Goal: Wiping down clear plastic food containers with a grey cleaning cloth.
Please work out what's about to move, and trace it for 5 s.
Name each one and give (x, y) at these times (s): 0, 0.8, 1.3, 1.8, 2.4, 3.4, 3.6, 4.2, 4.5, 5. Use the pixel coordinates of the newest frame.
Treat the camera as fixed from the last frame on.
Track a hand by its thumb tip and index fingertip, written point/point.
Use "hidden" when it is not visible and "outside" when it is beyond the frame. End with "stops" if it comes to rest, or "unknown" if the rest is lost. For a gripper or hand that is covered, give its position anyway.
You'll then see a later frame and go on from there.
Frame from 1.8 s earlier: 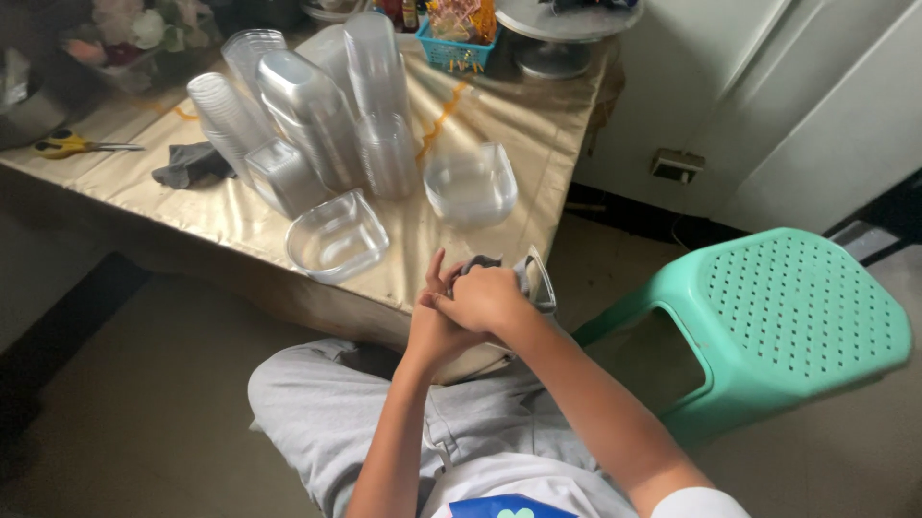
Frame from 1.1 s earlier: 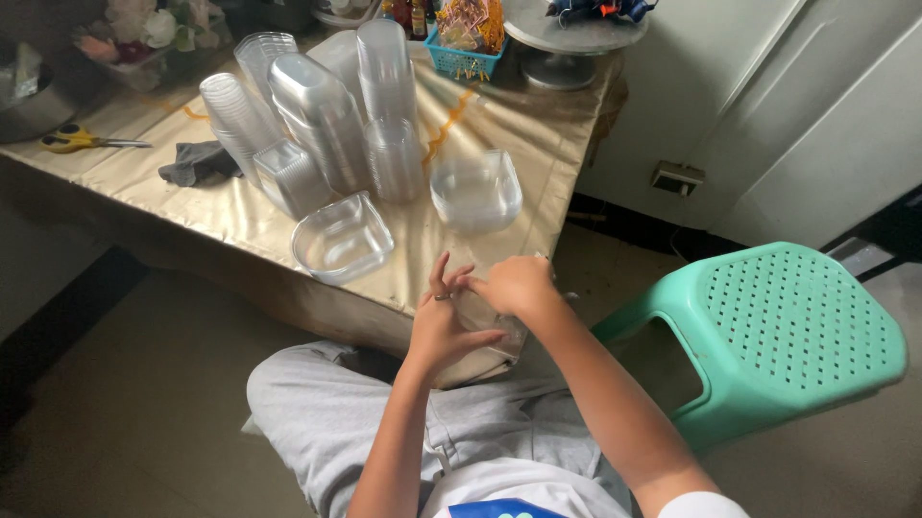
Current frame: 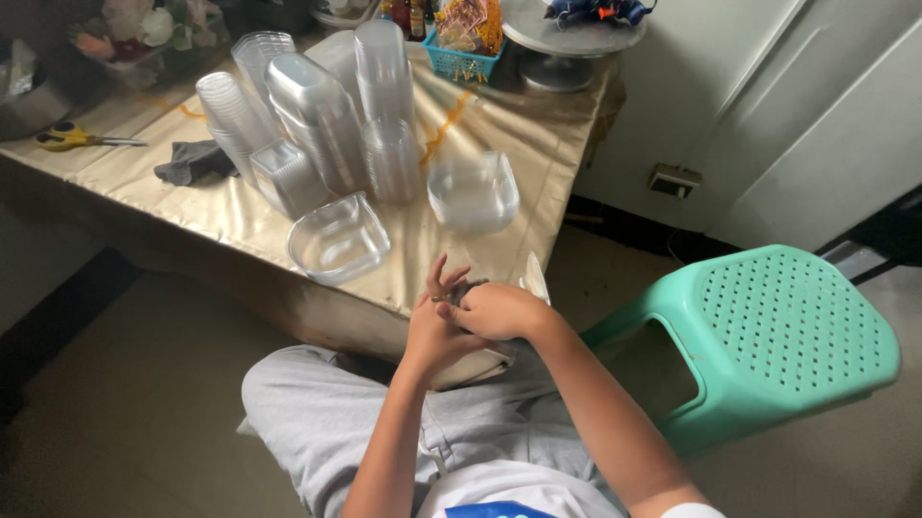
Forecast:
grey cleaning cloth: (483, 295) (513, 276) (527, 347) (497, 331) (512, 336) (510, 339) (504, 331) (500, 330) (498, 329) (501, 336)
left hand: (499, 346)/(443, 252) (498, 339)/(443, 255) (492, 337)/(447, 256) (492, 347)/(479, 282) (498, 343)/(442, 255) (499, 344)/(448, 258) (492, 339)/(463, 273) (487, 338)/(465, 272) (497, 333)/(460, 264) (498, 335)/(448, 257)
right hand: (438, 308)/(484, 339) (458, 296)/(503, 321) (457, 308)/(503, 331) (429, 296)/(457, 304) (455, 305)/(498, 319) (449, 305)/(491, 319) (443, 289)/(480, 298) (449, 290)/(485, 299) (443, 288)/(476, 296) (452, 298)/(495, 309)

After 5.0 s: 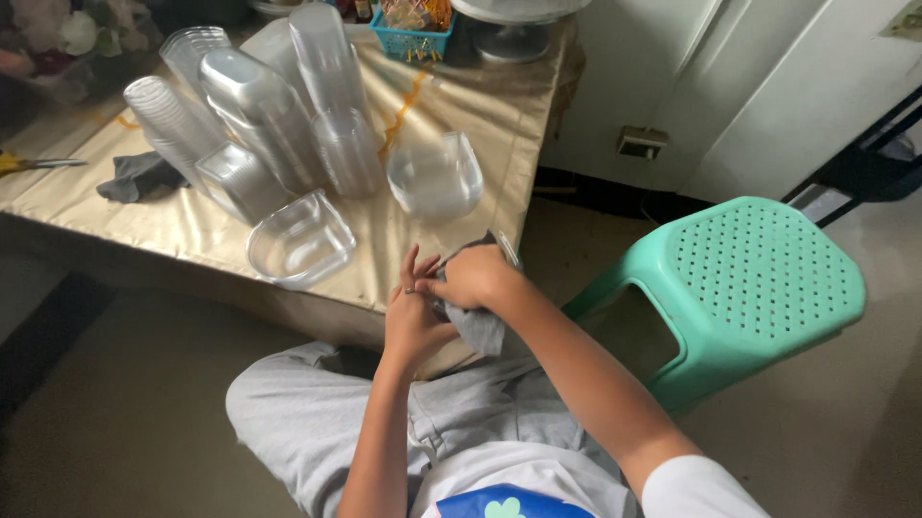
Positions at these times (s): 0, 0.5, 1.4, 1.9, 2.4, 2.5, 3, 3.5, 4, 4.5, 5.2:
grey cleaning cloth: (475, 319) (466, 340) (454, 229) (440, 240) (461, 288) (488, 303) (452, 280) (466, 268) (486, 261) (504, 261) (473, 269)
clear D-shaped plastic container: (478, 278) (478, 279) (473, 244) (466, 250) (483, 291) (492, 297) (475, 297) (478, 270) (477, 272) (482, 260) (493, 274)
left hand: (471, 320)/(412, 245) (463, 311)/(414, 242) (434, 272)/(415, 215) (421, 288)/(424, 215) (476, 336)/(455, 258) (488, 334)/(462, 267) (474, 309)/(435, 262) (475, 308)/(444, 244) (481, 312)/(446, 245) (480, 304)/(440, 242) (485, 314)/(453, 256)
right hand: (422, 286)/(468, 293) (395, 313)/(444, 304) (398, 282)/(448, 266) (416, 274)/(448, 247) (459, 334)/(465, 317) (474, 336)/(496, 322) (442, 329)/(445, 295) (462, 307)/(473, 271) (468, 287)/(498, 280) (474, 334)/(480, 289) (447, 308)/(475, 270)

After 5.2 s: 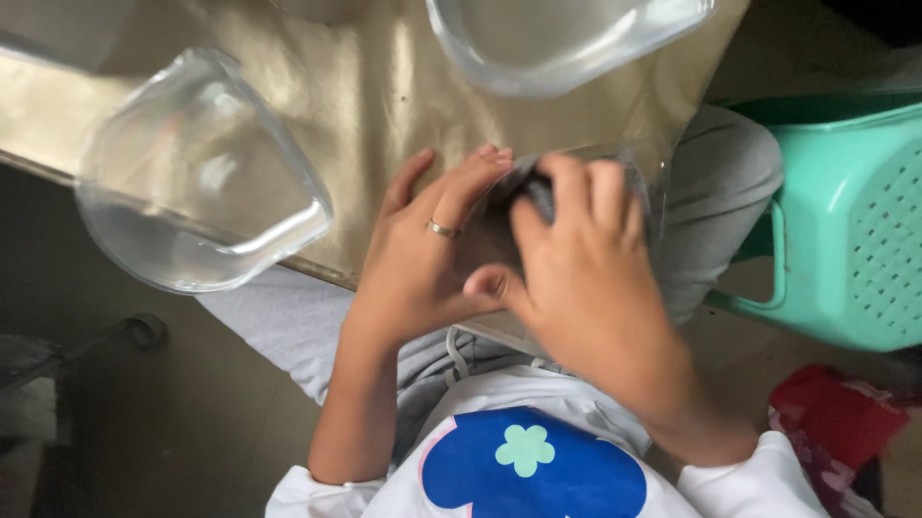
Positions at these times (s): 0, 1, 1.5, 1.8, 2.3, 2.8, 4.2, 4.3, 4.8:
grey cleaning cloth: (530, 194) (628, 172) (510, 234) (555, 204) (642, 210) (589, 219) (587, 279) (615, 274) (516, 302)
clear D-shaped plastic container: (569, 223) (572, 274) (561, 282) (584, 293) (558, 266) (539, 278) (517, 284) (522, 282) (470, 237)
left hand: (525, 283)/(499, 164) (503, 359)/(464, 135) (504, 376)/(489, 153) (525, 347)/(484, 158) (523, 400)/(561, 259) (361, 338)/(532, 243) (479, 443)/(532, 246) (470, 457)/(563, 274) (527, 407)/(452, 203)
right hand: (462, 270)/(533, 190) (736, 227)/(681, 215) (673, 245)/(527, 220) (740, 283)/(584, 221) (560, 391)/(623, 210) (523, 387)/(568, 214) (582, 357)/(598, 273) (597, 341)/(628, 196) (493, 336)/(534, 226)

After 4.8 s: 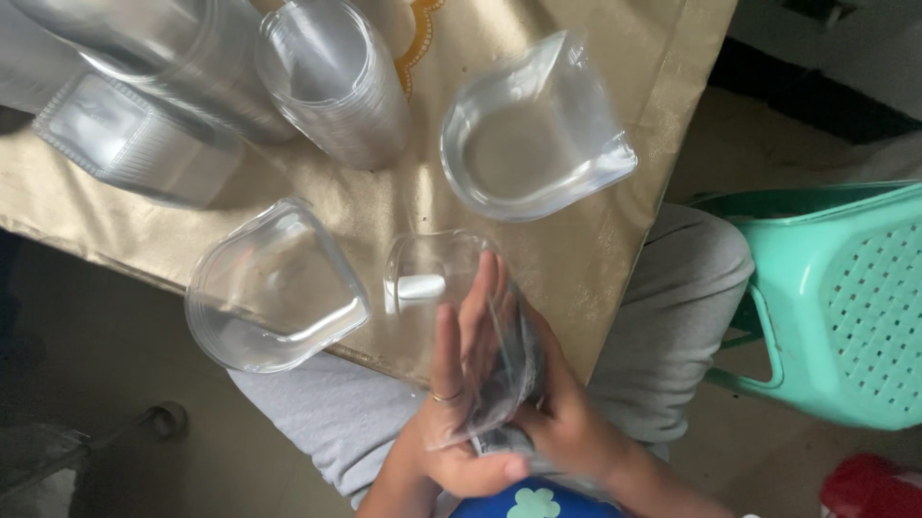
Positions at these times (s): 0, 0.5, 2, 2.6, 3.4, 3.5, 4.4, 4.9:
grey cleaning cloth: (511, 371) (535, 358) (580, 332) (579, 323) (573, 328) (573, 328) (577, 324) (605, 323)
clear D-shaped plastic container: (454, 328) (453, 293) (632, 198) (565, 117) (530, 134) (530, 135) (524, 147) (517, 134)
left hand: (518, 471)/(434, 305) (505, 382)/(490, 360) (543, 300)/(601, 256) (626, 216)/(595, 129) (624, 198)/(622, 108) (619, 198)/(618, 100) (619, 215)/(619, 106) (532, 229)/(543, 205)
right hand: (492, 406)/(522, 300) (520, 347)/(522, 334) (636, 316)/(575, 231) (649, 286)/(579, 234) (638, 279)/(560, 248) (638, 280)/(561, 250) (640, 272)/(570, 261) (680, 282)/(618, 269)

